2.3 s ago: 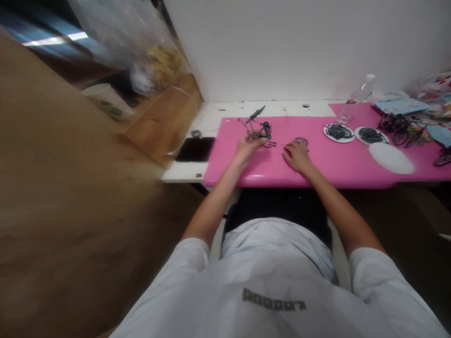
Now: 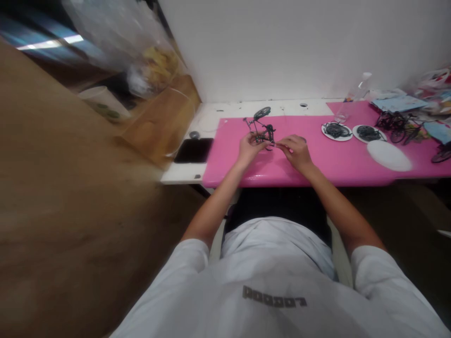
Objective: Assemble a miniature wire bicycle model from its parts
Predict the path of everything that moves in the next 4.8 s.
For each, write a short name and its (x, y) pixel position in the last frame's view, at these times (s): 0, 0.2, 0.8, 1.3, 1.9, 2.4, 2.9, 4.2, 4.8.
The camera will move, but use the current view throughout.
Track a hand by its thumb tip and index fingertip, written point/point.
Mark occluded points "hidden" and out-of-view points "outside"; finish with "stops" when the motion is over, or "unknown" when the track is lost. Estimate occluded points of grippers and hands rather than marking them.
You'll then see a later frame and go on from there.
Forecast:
miniature black wire bicycle: (261, 130) (262, 130) (268, 130) (272, 131) (272, 131) (270, 130) (269, 131) (270, 133) (260, 133)
left hand: (270, 142)/(262, 133) (271, 143)/(263, 133) (275, 144)/(267, 134) (279, 146)/(271, 137) (277, 145)/(270, 136) (274, 145)/(269, 136) (273, 145)/(268, 135) (275, 146)/(268, 137) (267, 140)/(261, 132)
right hand: (276, 144)/(274, 146) (277, 144)/(274, 146) (277, 146)/(278, 147) (281, 142)/(287, 153) (279, 144)/(284, 154) (279, 145)/(281, 150) (279, 145)/(281, 150) (279, 147)/(282, 153) (292, 140)/(290, 143)

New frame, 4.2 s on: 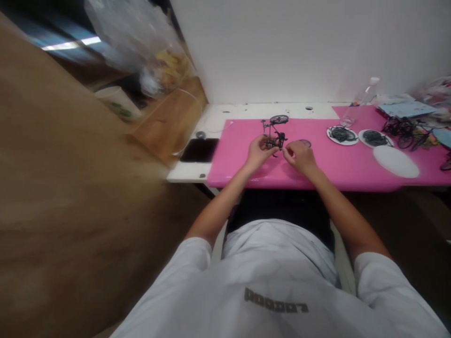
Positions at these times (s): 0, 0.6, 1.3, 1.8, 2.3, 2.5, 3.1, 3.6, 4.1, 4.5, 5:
miniature black wire bicycle: (275, 135) (265, 135) (274, 137) (276, 136) (281, 133) (282, 134) (277, 134) (276, 135) (275, 136) (274, 138) (272, 137)
left hand: (280, 149)/(273, 139) (272, 142)/(266, 135) (276, 144)/(273, 138) (278, 147)/(276, 139) (286, 149)/(282, 137) (285, 145)/(283, 140) (276, 137)/(277, 141) (275, 139)/(276, 139) (279, 145)/(275, 139) stops
right hand: (283, 149)/(287, 155) (296, 143)/(295, 145) (285, 141)/(283, 146) (281, 145)/(285, 147) (284, 146)/(287, 149) (284, 147)/(285, 149) (282, 148)/(281, 148) (280, 148)/(280, 151) stops

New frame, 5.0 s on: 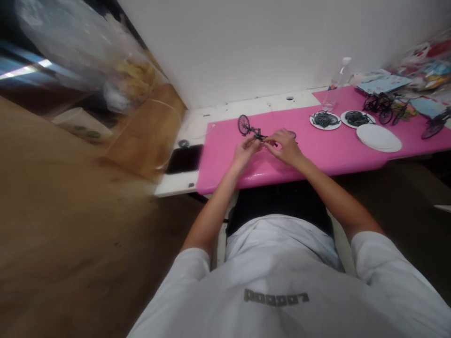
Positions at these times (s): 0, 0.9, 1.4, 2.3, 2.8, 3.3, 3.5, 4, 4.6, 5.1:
left hand: (261, 139)/(261, 137) (259, 137)/(259, 137) (258, 133)/(256, 133) (258, 134)/(256, 134) (260, 134)/(257, 132) stops
right hand: (265, 144)/(263, 145) (262, 143)/(264, 145) (266, 141)/(267, 144) (267, 145)/(264, 144) (264, 146)/(266, 137) stops

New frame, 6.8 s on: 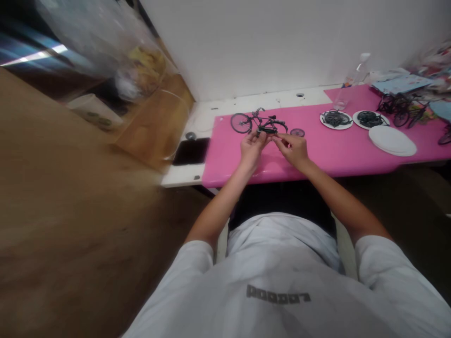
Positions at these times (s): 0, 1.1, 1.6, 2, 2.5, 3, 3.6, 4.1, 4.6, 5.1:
left hand: (266, 127)/(264, 127) (267, 129)/(261, 127) (271, 133)/(262, 129) stops

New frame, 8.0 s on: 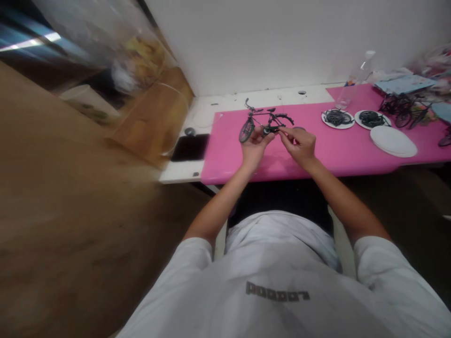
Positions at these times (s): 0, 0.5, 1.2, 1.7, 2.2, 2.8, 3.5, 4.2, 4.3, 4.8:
left hand: (275, 131)/(264, 128) (274, 127)/(265, 126) (273, 127)/(262, 118) (273, 127)/(263, 122) (270, 131)/(265, 126) (271, 128)/(264, 123) (268, 127)/(262, 124) (270, 126)/(263, 123) (270, 126)/(263, 122) (274, 127)/(266, 126)
right hand: (280, 132)/(276, 129) (278, 133)/(279, 132) (276, 124)/(279, 134) (276, 126)/(277, 139) (272, 131)/(278, 138) (276, 127)/(278, 134) (275, 124)/(285, 136) (276, 126)/(283, 137) stops

